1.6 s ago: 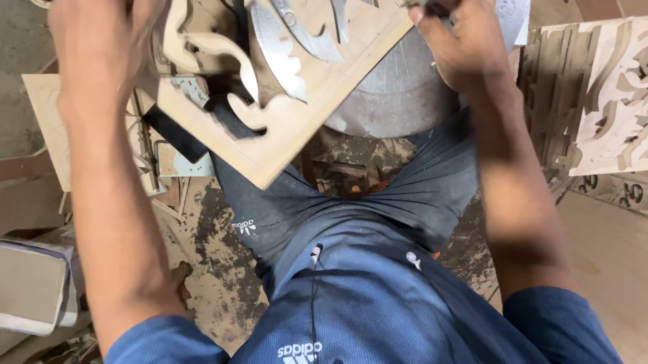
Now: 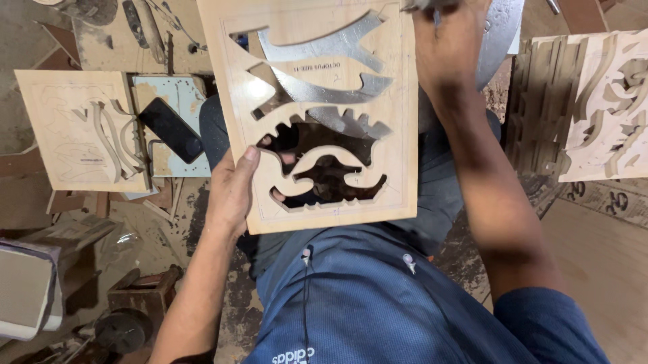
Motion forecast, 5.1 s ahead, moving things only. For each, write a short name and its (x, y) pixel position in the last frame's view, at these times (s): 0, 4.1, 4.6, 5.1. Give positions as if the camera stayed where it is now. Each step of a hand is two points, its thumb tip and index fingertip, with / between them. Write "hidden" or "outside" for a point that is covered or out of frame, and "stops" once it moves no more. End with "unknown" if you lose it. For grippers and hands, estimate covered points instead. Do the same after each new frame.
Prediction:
plywood board with cut-out holes: (319, 106) (386, 30) (391, 32) (380, 32)
right hand: (417, 8)/(420, 3) (382, 49)/outside (382, 46)/outside (407, 47)/(419, 9)

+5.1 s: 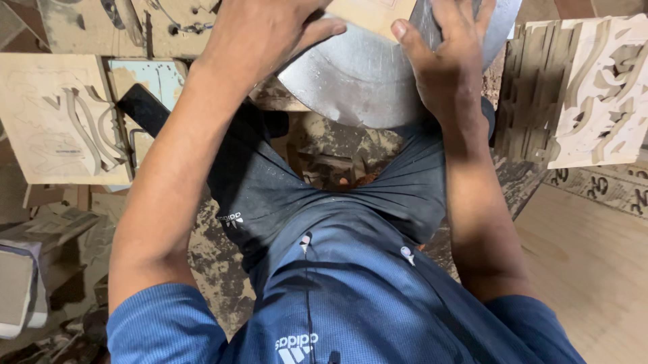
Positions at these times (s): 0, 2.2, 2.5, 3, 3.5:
plywood board with cut-out holes: (370, 12) (271, 39) (290, 88) (288, 86) (281, 84)
left hand: (336, 31)/(315, 8) outside (203, 129)/(205, 109) (191, 120)/(206, 108) (185, 115)/(200, 103)
right hand: (399, 30)/outside (415, 4)/outside outside outside outside

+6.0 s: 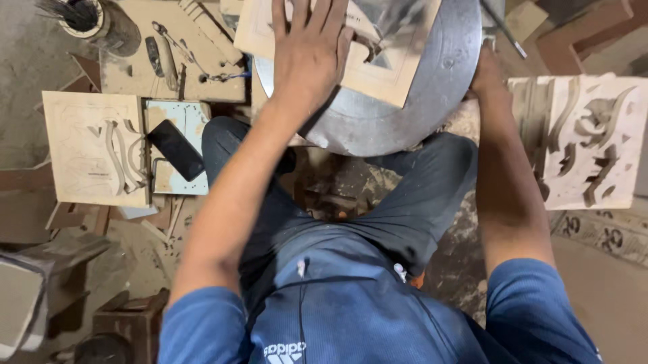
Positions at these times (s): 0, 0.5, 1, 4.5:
plywood board with cut-out holes: (339, 25) (338, 25) outside (371, 27)
left hand: (348, 32)/outside (351, 34)/outside (367, 42)/(357, 8) (280, 18)/(275, 19)

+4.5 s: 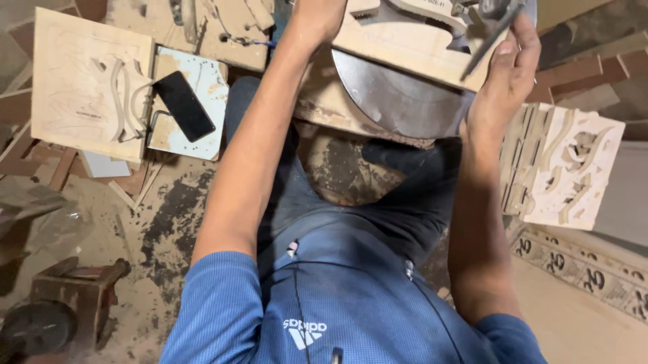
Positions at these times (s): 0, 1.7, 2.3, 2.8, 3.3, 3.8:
plywood board with cut-out holes: (410, 20) (229, 101) (223, 102) (246, 87) (244, 81) (243, 88)
long forked wooden piece: (115, 99) hidden (149, 88) (185, 57) (181, 52) (173, 66)
long curved wooden piece: (128, 103) hidden (222, 55) (252, 61) (251, 60) (246, 67)
wide toothed wooden piece: hidden hidden hidden hidden (95, 88) (210, 116)
right hand: (505, 44)/(517, 17) (292, 132)/(283, 128) (285, 129)/(275, 127) (302, 123)/(290, 122) (300, 117)/(292, 117) (294, 119)/(283, 118)

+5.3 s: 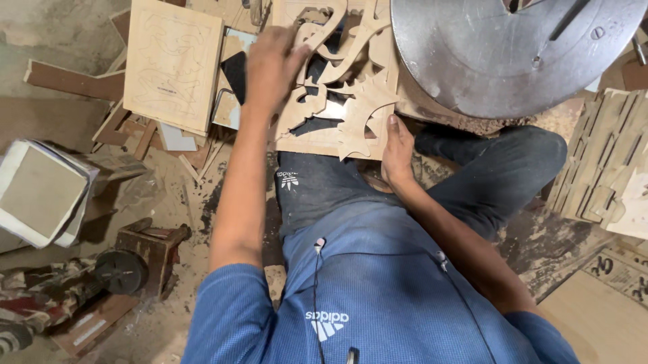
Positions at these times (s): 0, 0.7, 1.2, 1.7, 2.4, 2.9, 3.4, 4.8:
plywood board with cut-out holes: (334, 81) (363, 107) (479, 147) (564, 220) (620, 226) (634, 212) outside hidden
long forked wooden piece: (322, 35) (315, 83) (436, 114) (546, 191) (627, 197) (645, 195) outside hidden
long curved wooden piece: (354, 45) (388, 58) (521, 115) (632, 198) outside outside outside hidden
wide toothed wooden piece: (364, 111) (441, 149) (560, 193) outside outside outside outside hidden
claw-shaped notched wooden piece: (301, 109) (331, 186) (449, 233) (540, 304) (560, 283) (578, 269) outside hidden
left hand: (302, 51)/(292, 36) (246, 66)/(275, 58) (346, 128)/(359, 108) (480, 187)/(482, 175) (582, 153)/(576, 151) (599, 141)/(594, 150) outside (405, 61)/(396, 57)
right hand: (393, 117)/(376, 116) (502, 170)/(483, 143) (646, 230)/(612, 189) outside unknown

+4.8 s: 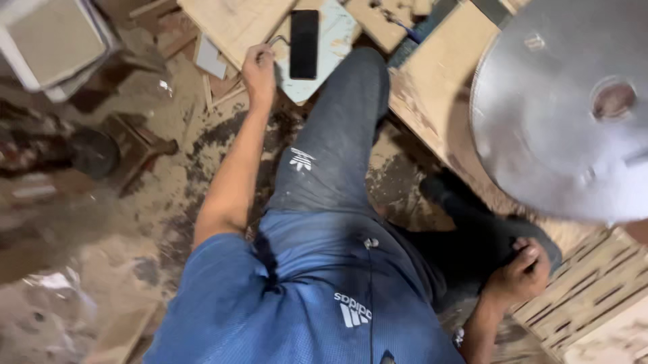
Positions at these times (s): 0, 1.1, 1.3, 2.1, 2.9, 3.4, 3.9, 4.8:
uncut plywood board with printed pattern: (238, 20) (155, 62) (128, 75) (282, 52) (295, 8) (300, 26) (304, 27) outside
right hand: (535, 249)/(525, 245) (373, 152)/(371, 147) (281, 76)/(280, 17) (392, 29)/(374, 8) (362, 74)/(378, 47) (365, 73)/(382, 53) (370, 70)/(384, 46) (377, 62)/(374, 40)

